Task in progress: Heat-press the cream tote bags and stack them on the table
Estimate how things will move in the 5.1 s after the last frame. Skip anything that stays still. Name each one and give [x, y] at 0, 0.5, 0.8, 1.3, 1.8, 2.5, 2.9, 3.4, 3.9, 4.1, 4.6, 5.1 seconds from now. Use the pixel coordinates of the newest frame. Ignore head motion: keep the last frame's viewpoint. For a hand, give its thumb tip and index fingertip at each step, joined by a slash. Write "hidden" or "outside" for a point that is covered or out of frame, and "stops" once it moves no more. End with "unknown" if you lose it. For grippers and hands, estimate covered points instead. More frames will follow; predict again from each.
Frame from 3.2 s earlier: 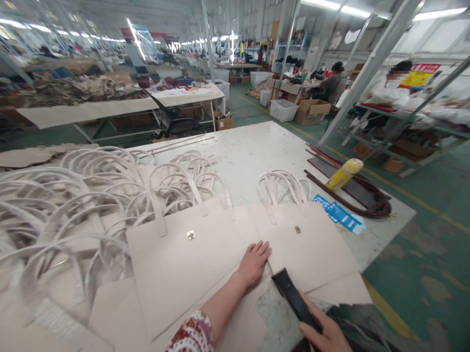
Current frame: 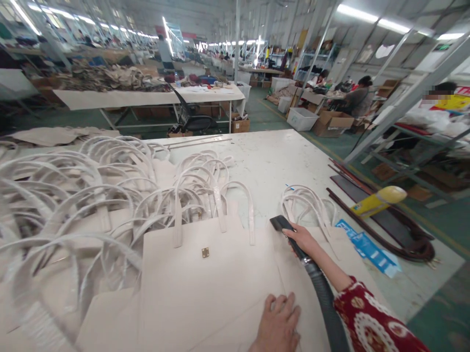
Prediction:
black handheld trimmer with hose: [311, 269] [339, 300] [338, 279] [382, 293] [368, 264] [366, 294] [385, 289] [382, 275] [357, 282] [369, 287] [365, 302] [421, 307]
cream tote bag panel with clasp: [323, 298] [350, 315] [361, 314] [350, 305] [346, 300] [326, 312] [326, 311] [327, 314] [326, 314] [326, 313] [327, 313] [350, 331]
left hand: [298, 342]/[296, 312] [310, 334]/[302, 308] [314, 322]/[308, 296] [300, 256]/[289, 245] [297, 260]/[290, 249] [276, 263]/[281, 252] [275, 262]/[281, 252] [273, 262]/[272, 240] [270, 259]/[270, 254] [271, 259]/[271, 254] [279, 255]/[277, 250] [303, 316]/[307, 311]

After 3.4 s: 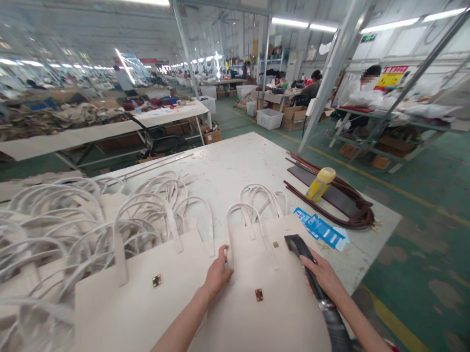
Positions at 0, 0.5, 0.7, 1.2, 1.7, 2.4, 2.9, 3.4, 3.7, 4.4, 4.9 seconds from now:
black handheld trimmer with hose: [306, 258] [287, 271] [297, 273] [294, 289] [334, 280] [298, 312] [256, 326] [245, 341] [244, 351] [251, 326] [249, 345]
cream tote bag panel with clasp: [261, 313] [259, 313] [257, 312] [256, 310] [274, 324] [268, 348] outside outside outside outside outside
left hand: [221, 273]/[221, 250] [220, 271]/[219, 266] [219, 270]/[219, 266] [225, 265]/[225, 260] [243, 322]/[250, 314] [232, 350]/[252, 325] outside/[233, 343] outside/[203, 322] outside/[207, 315] [217, 324]/[210, 310] [200, 319]/[208, 306]
right hand: [296, 259]/[296, 249] [282, 272]/[282, 258] [291, 275]/[292, 262] [289, 299]/[289, 280] [323, 282]/[329, 268] [294, 321]/[288, 296] [257, 346]/[243, 310] outside/[230, 329] outside/[226, 343] [247, 347]/[245, 312] outside/[237, 335]

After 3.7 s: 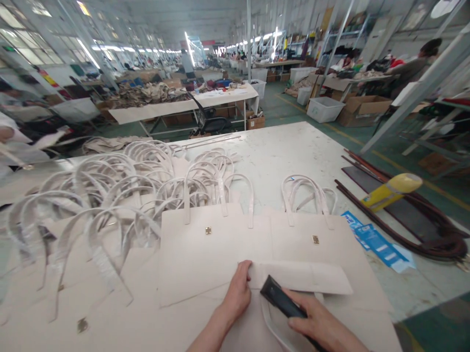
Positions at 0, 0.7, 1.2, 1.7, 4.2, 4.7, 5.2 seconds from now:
black handheld trimmer with hose: [284, 302] [288, 289] [287, 300] [252, 296] hidden [314, 244] [353, 250]
cream tote bag panel with clasp: [290, 315] [288, 320] [290, 326] [293, 308] [235, 223] stops
cream tote bag panel with clasp: [322, 253] [322, 253] [322, 253] [322, 253] [309, 268] [303, 273] [319, 276]
left hand: [236, 292]/[246, 267] [253, 277]/[248, 265] [239, 268]/[245, 262] [241, 266]/[243, 262] [302, 290]/[298, 263] [292, 293]/[290, 274] [310, 278]/[313, 254]
right hand: [286, 322]/[267, 290] [284, 301]/[281, 277] [290, 323]/[275, 289] [247, 318]/[237, 293] unknown

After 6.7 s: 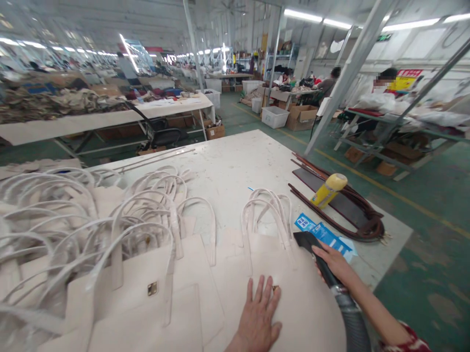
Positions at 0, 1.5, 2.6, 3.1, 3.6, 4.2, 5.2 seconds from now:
black handheld trimmer with hose: hidden [278, 283] [368, 315] [332, 323] [331, 329] [269, 339] outside
cream tote bag panel with clasp: [285, 309] [273, 317] [293, 329] [293, 337] [292, 342] [282, 343] [286, 335]
left hand: [276, 328]/[275, 291] [246, 276]/[244, 259] [265, 330]/[264, 327] [261, 334]/[267, 330] [255, 339]/[265, 331] outside/[244, 328] [219, 317]/[227, 307]

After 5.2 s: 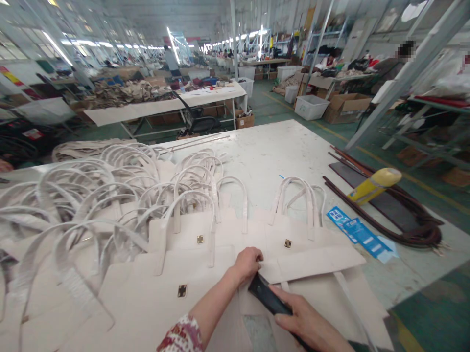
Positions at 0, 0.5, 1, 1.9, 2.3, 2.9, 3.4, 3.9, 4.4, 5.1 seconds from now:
black handheld trimmer with hose: [272, 300] [349, 271] [342, 260] [284, 229] [261, 209] [275, 219] [340, 261] [366, 263] [373, 268] [339, 253]
cream tote bag panel with clasp: [311, 298] [281, 292] [211, 262] stops
cream tote bag panel with clasp: [296, 245] [296, 245] [296, 245] [295, 250] [286, 242] [295, 257] [297, 258] [306, 264] [318, 271] [312, 274]
left hand: [251, 270]/[257, 265] [235, 256]/[243, 254] [202, 231]/[204, 222] [277, 275]/[279, 253] [278, 273]/[278, 251] [286, 291]/[287, 271] [268, 235]/[271, 221] [272, 232]/[267, 221] [256, 238]/[260, 236] [257, 242]/[258, 241]
right hand: [277, 325]/[257, 292] [353, 291]/[349, 269] [333, 256]/[335, 247] [275, 226]/[274, 219] [253, 206]/[251, 202] [265, 215]/[267, 208] [335, 262]/[339, 256] [359, 251]/[359, 248] [364, 254]/[364, 253] [333, 247]/[332, 242]

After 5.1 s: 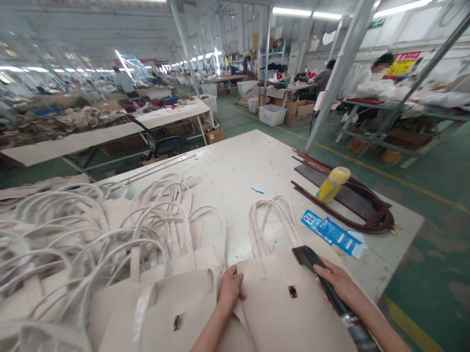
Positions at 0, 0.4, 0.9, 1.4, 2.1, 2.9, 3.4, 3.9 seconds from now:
black handheld trimmer with hose: [317, 271] [269, 286] [304, 287] [294, 312] [290, 296] [300, 301] hidden hidden
cream tote bag panel with clasp: [295, 313] [298, 307] [296, 317] [309, 326] [308, 322] [308, 315] [331, 334] [331, 347]
left hand: [237, 277]/[238, 275] [235, 277]/[236, 269] [245, 291]/[253, 286] [259, 294]/[262, 297] [256, 291]/[261, 293] [258, 264]/[255, 253] [303, 350]/outside outside/[307, 335]
right hand: [310, 266]/[309, 256] [264, 292]/[260, 271] [299, 295]/[302, 274] [293, 329]/[287, 300] [286, 307]/[284, 284] [300, 317]/[297, 290] unknown

